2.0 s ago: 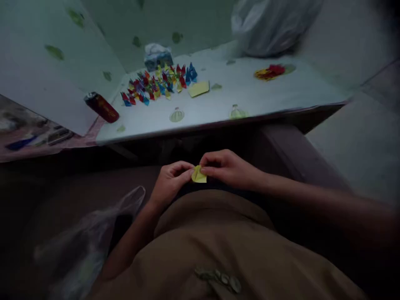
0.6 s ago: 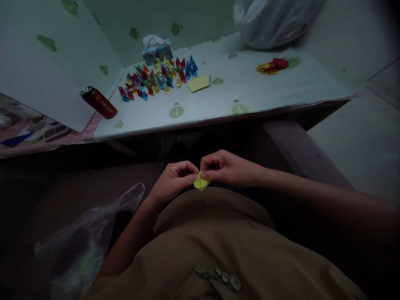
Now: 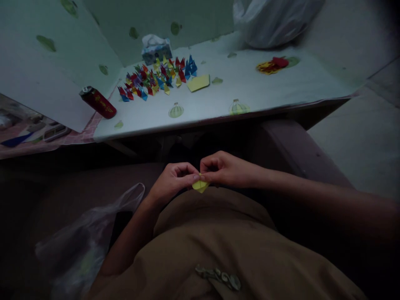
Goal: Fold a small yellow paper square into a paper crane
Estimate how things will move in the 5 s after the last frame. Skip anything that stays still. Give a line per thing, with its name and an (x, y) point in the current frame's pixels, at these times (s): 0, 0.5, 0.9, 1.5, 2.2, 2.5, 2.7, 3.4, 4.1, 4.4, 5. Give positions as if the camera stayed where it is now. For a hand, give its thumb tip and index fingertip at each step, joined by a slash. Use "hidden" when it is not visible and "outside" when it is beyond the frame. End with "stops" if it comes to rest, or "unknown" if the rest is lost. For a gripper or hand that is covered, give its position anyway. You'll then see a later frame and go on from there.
small folded yellow paper: (201, 185) (201, 186) (194, 178) (197, 174) (198, 173) (198, 176) (198, 172) (198, 173) (199, 153) (204, 143) (198, 156)
left hand: (203, 176)/(198, 179) (204, 179)/(196, 182) (196, 169)/(191, 174) (195, 167)/(195, 173) (198, 168)/(196, 172) (197, 169)/(196, 174) (196, 165)/(196, 169) (201, 167)/(194, 159) (197, 157)/(195, 162) (185, 151)/(188, 160) (204, 157)/(203, 164)
right hand: (195, 182)/(208, 181) (198, 182)/(207, 182) (194, 175)/(196, 170) (198, 170)/(204, 174) (199, 168)/(204, 173) (196, 166)/(202, 173) (197, 163)/(204, 172) (197, 165)/(203, 172) (205, 152)/(210, 156) (209, 141)/(214, 143) (201, 154)/(208, 160)

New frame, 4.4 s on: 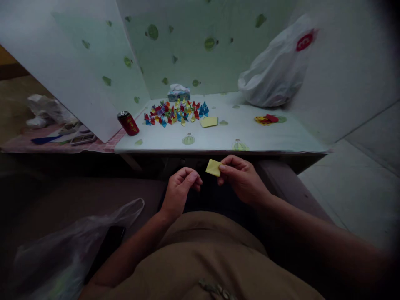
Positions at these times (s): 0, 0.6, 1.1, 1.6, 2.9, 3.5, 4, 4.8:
small folded yellow paper: (213, 167) (208, 177) (209, 179) (209, 179) (205, 186) (205, 183) stops
left hand: (198, 172)/(198, 179) (213, 178)/(211, 185) (210, 177)/(207, 185) (210, 178)/(207, 184) (204, 179)/(200, 186) (207, 181)/(203, 187) (205, 181)/(199, 179) (204, 183)/(201, 182)
right hand: (217, 167)/(221, 169) (211, 176)/(215, 182) (210, 175)/(214, 181) (208, 175)/(214, 183) (207, 183)/(211, 190) (206, 180)/(211, 185) (206, 179)/(209, 177) (209, 185)/(209, 183)

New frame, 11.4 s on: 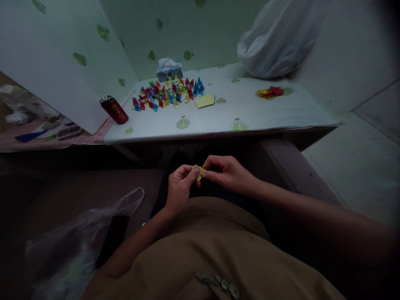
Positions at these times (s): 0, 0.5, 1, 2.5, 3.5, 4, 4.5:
left hand: (199, 168)/(198, 173) (200, 169)/(199, 174) (197, 167)/(197, 172) (203, 172)/(201, 176) (200, 169)/(199, 173) (197, 168)/(199, 171) (200, 177)/(202, 172)

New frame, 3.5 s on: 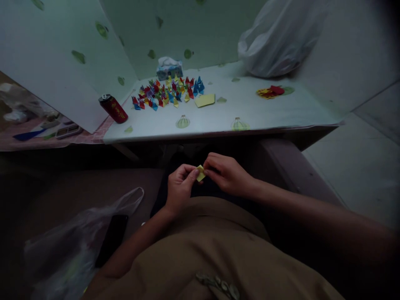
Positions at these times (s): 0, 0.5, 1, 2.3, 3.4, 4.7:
left hand: (200, 169)/(198, 173) (197, 168)/(199, 171) (199, 177)/(202, 172) (202, 174)/(200, 167) (198, 170)/(197, 170) (202, 175)/(200, 177)

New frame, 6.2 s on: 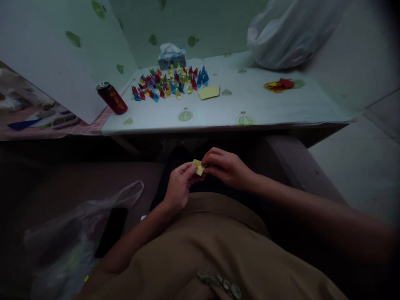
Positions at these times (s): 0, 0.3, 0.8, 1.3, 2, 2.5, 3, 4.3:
small folded yellow paper: (199, 167) (199, 168) (201, 164) (201, 164) (203, 165) (205, 169) (206, 172) (205, 169)
left hand: (200, 166)/(201, 166) (200, 166)/(201, 166) (203, 167)/(205, 165) (202, 166)/(205, 165) (203, 167)/(205, 168) (202, 167)/(203, 172) (205, 169)/(204, 175) (202, 168)/(201, 175)
right hand: (204, 169)/(202, 169) (203, 171)/(202, 170) (206, 164)/(211, 169) (204, 165)/(210, 166) (204, 166)/(212, 171) (205, 168)/(211, 175) (205, 167)/(213, 175) (204, 167)/(216, 174)

